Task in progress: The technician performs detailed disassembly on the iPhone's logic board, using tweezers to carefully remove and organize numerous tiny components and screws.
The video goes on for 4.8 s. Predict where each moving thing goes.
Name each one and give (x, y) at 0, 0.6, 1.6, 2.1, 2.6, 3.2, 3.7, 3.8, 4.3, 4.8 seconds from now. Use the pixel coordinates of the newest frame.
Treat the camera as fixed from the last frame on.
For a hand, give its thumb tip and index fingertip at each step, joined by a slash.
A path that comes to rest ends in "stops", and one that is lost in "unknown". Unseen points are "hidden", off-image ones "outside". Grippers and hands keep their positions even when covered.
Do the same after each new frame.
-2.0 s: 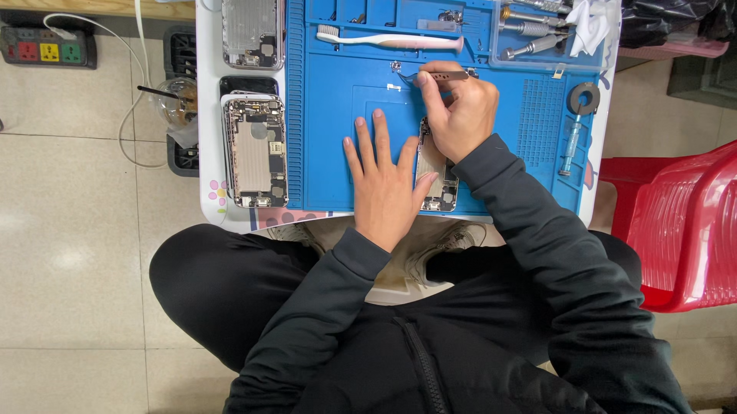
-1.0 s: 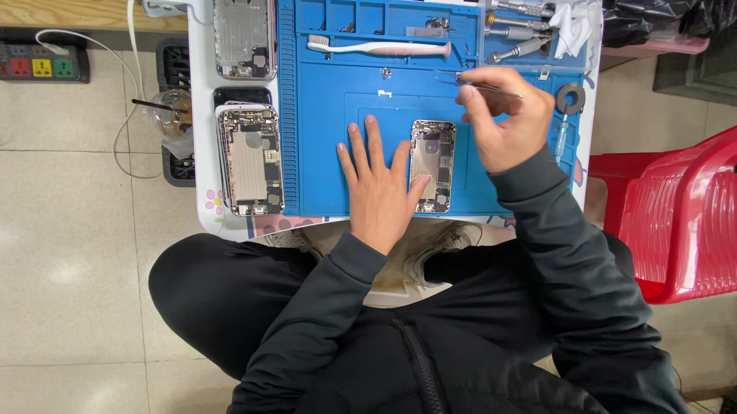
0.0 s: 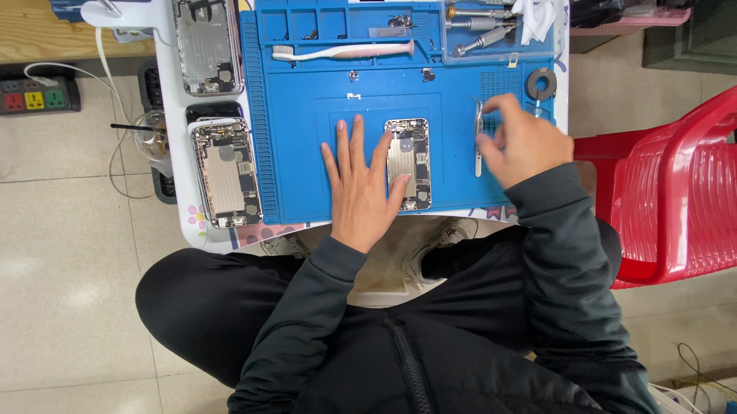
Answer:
light blue precision screwdriver: (537, 112) (537, 128) (548, 122) (535, 124) (513, 127) (492, 94) (471, 91) (468, 94) (453, 99) (454, 102)
left hand: (408, 175)/(390, 135) (409, 174)/(395, 132) (344, 111)/(335, 128) outside (29, 181)/(39, 189) (394, 151)/(384, 144) (418, 195)/(409, 147) (418, 198)/(410, 145) (418, 199)/(412, 145) (416, 201)/(415, 149)
right hand: (485, 138)/(486, 114) (530, 116)/(546, 128) (506, 99)/(518, 101) (542, 108)/(528, 105) (518, 100)/(511, 100) (496, 70)/(492, 63) (475, 76)/(470, 72) (471, 80)/(466, 77) (456, 92)/(455, 87) (459, 95)/(462, 91)

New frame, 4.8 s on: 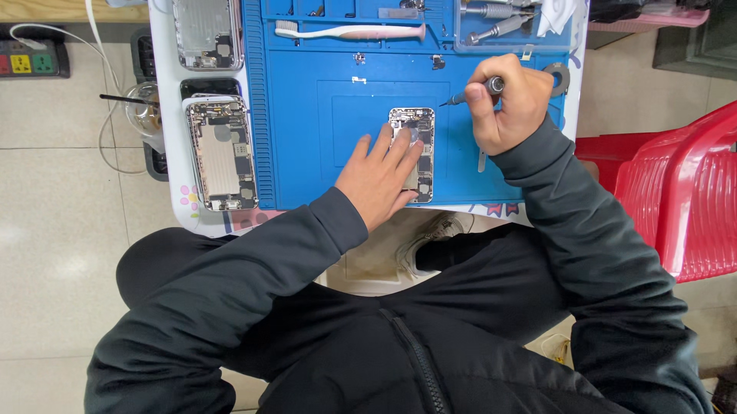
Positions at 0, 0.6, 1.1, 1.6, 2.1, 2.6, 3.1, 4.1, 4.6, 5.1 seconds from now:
light blue precision screwdriver: (466, 95) (462, 93) (433, 92) (425, 94) (426, 92) (425, 93) (424, 88) hidden hidden hidden
left hand: (416, 196)/(419, 141) (402, 219)/(424, 175) (408, 216)/(425, 159) (417, 204)/(415, 143) stops
right hand: (470, 88)/(474, 84) (465, 86)/(469, 83) (437, 86)/(434, 76) (417, 84)/(422, 88) (415, 83)/(421, 86) (416, 83)/(424, 88) (411, 81)/(414, 71) (412, 89)/(399, 73) (398, 81)/(404, 72) (406, 83)/(403, 75)

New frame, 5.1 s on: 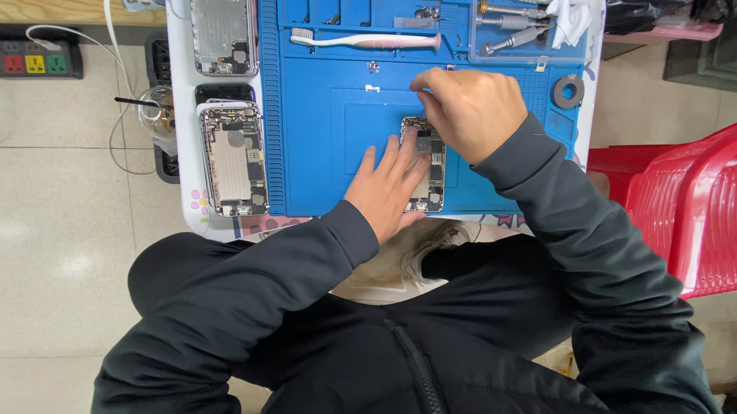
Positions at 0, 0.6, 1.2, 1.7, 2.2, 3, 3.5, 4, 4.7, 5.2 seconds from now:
light blue precision screwdriver: hidden hidden (431, 102) (437, 110) (441, 108) stops
right hand: (421, 95)/(419, 87) (425, 100)/(416, 97) (415, 99)/(425, 88) (434, 104)/(424, 92) (423, 99)/(428, 89) (431, 108)/(429, 91) (423, 107)/(434, 90) (430, 112)/(434, 95) stops

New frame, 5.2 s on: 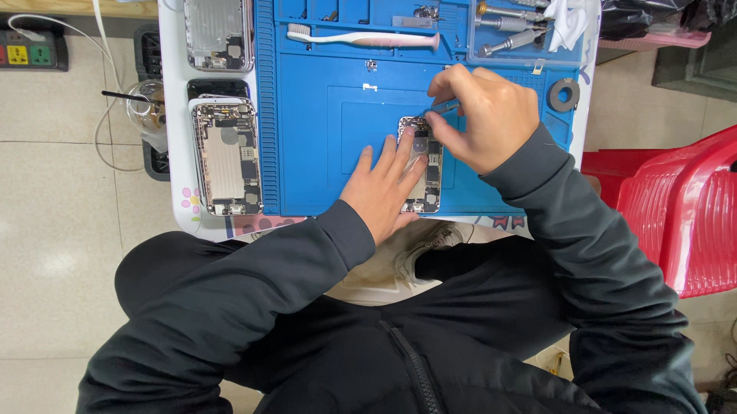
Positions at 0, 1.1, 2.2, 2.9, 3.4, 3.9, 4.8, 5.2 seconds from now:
left hand: (419, 217)/(425, 155) (417, 216)/(424, 155) (418, 216)/(424, 154) (429, 209)/(424, 152) (419, 160)/(395, 111) (420, 159)/(397, 109) (419, 163)/(400, 109) (420, 163)/(394, 109)
right hand: (430, 111)/(435, 94) (433, 109)/(432, 91) (433, 108)/(430, 94) (439, 88)/(448, 76) (436, 90)/(445, 82) (429, 94)/(440, 92) (437, 91)/(447, 89) (443, 90)/(449, 87)

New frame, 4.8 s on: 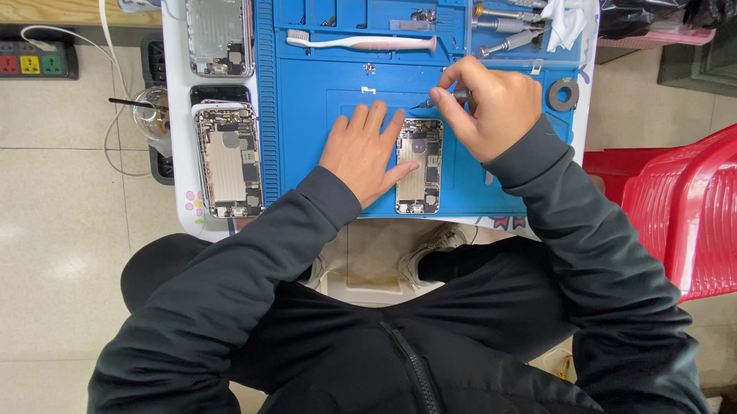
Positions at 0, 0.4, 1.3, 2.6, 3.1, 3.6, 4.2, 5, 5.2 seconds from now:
right hand: (432, 92)/(443, 90) (439, 91)/(445, 88) (443, 100)/(446, 85) (420, 100)/(427, 89) (411, 107)/(420, 102) (418, 100)/(424, 89) (425, 98)/(433, 95) (424, 100)/(438, 94) (435, 106)/(434, 89)

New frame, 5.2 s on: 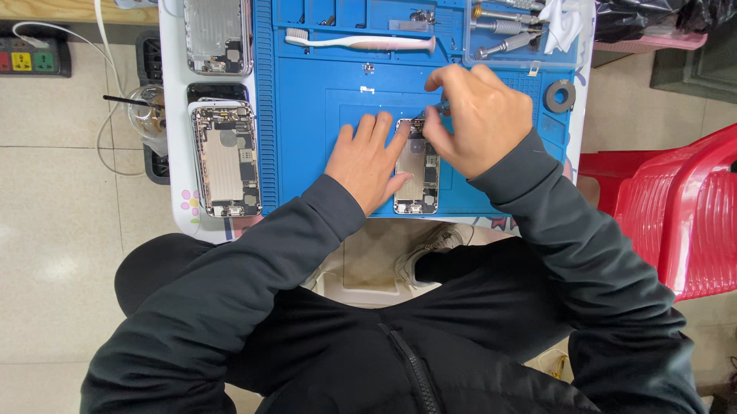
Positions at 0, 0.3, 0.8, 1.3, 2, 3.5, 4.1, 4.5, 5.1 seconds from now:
light blue precision screwdriver: (441, 109) (438, 110) (443, 111) (441, 108) (444, 107) (457, 97) (458, 97) (526, 85) (552, 130)
left hand: (410, 175)/(404, 122) (410, 175)/(405, 121) (410, 175)/(405, 121) (409, 175)/(404, 122) (409, 175)/(405, 120) (425, 159)/(411, 109) (429, 163)/(414, 108) (427, 162)/(410, 103) (412, 189)/(407, 136)
right hand: (435, 105)/(433, 89) (434, 110)/(430, 90) (428, 101)/(437, 95) (434, 107)/(431, 94) (432, 109)/(435, 94) (448, 96)/(462, 88) (448, 94)/(464, 86) (514, 76)/(537, 86) (557, 117)/(560, 117)

